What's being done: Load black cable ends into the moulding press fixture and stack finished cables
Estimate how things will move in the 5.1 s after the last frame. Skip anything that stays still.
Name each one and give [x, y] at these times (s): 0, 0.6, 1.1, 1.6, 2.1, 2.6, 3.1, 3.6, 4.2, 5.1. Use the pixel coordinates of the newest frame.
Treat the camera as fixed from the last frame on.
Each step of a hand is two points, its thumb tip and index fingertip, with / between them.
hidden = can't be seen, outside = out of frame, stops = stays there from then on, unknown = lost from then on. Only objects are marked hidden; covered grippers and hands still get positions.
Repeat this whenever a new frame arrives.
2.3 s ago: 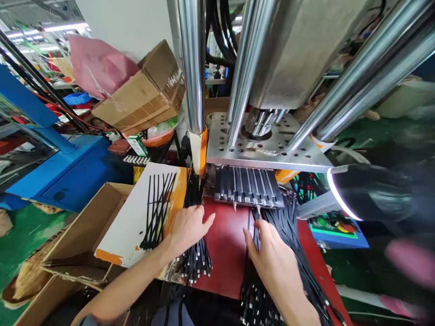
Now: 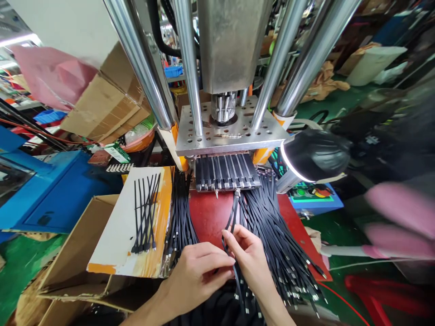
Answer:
flat black cable: [231, 231] [231, 237] [226, 251] [221, 247] [214, 250] [219, 187] [205, 167] [203, 166] hidden hidden
flat black cable: [238, 258] [265, 264] [237, 244] [228, 244] [222, 243] [230, 200] [212, 165] [213, 164] hidden hidden
left hand: [232, 269]/[237, 266] [236, 255]/[223, 256] [228, 238]/[227, 242] [231, 216]/[234, 224] [233, 220]/[224, 221] [212, 163]/[211, 165] [213, 190]/[220, 184] [223, 195]/[223, 180] [221, 170]/[219, 159] [184, 212]/[180, 223]
right hand: [223, 230]/[229, 245] [255, 276]/[240, 272] [231, 242]/[230, 251] [226, 243]/[225, 250] [220, 241]/[222, 251] [223, 190]/[238, 199] [213, 163]/[222, 168] [220, 161]/[221, 163] [224, 160]/[217, 155] unknown

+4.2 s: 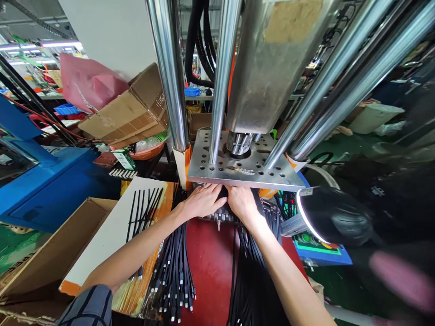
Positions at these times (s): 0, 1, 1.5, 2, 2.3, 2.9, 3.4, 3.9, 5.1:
flat black cable: hidden [174, 240] [218, 269] [236, 306] [246, 304] [216, 304] [216, 294] [216, 267] [228, 194]
flat black cable: hidden hidden hidden [240, 300] [251, 298] [240, 292] [235, 283] [221, 267] [239, 203]
left hand: [226, 199]/[224, 187] [180, 238]/[173, 250] [218, 303]/[207, 318] outside [238, 301]/[232, 281] [231, 279]/[232, 283] [232, 273]/[227, 276] [229, 215]/[227, 222] [238, 219]/[239, 214]

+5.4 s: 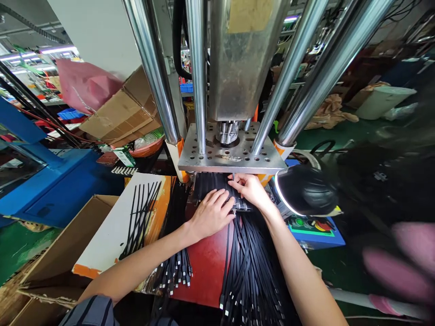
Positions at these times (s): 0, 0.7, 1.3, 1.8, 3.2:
left hand: [234, 216]/[234, 199] [230, 183]/[228, 175] [184, 221]/[181, 228] [179, 235]/[175, 243] [219, 242]/[224, 251]
right hand: [228, 180]/[228, 181] [233, 177]/[230, 173] [250, 230]/[256, 226] [258, 257]/[262, 263] [212, 266]/[211, 277]

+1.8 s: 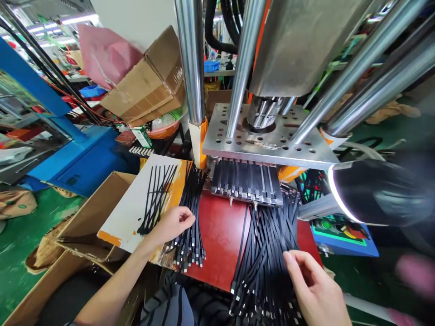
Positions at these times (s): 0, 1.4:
left hand: [195, 220]/[191, 227] [244, 236]/[247, 245]
right hand: [282, 257]/[283, 263] [232, 257]/[229, 267]

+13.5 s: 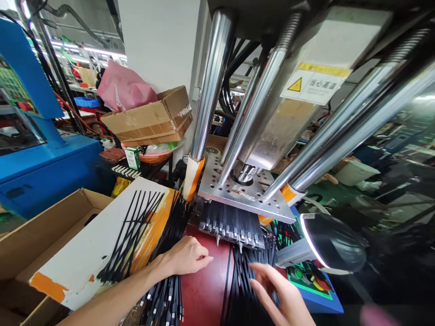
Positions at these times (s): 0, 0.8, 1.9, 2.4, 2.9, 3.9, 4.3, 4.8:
set of moulded black cables: [230, 222] hidden outside outside [157, 281] [129, 236] stops
flat black cable: hidden hidden hidden hidden hidden [175, 310] [195, 283] [209, 293]
flat black cable: hidden hidden hidden hidden hidden hidden [229, 294] [213, 290]
left hand: [208, 257]/[196, 266] [211, 263]/[199, 272] outside outside outside [170, 319]/[182, 306] [195, 314]/outside [208, 318]/outside

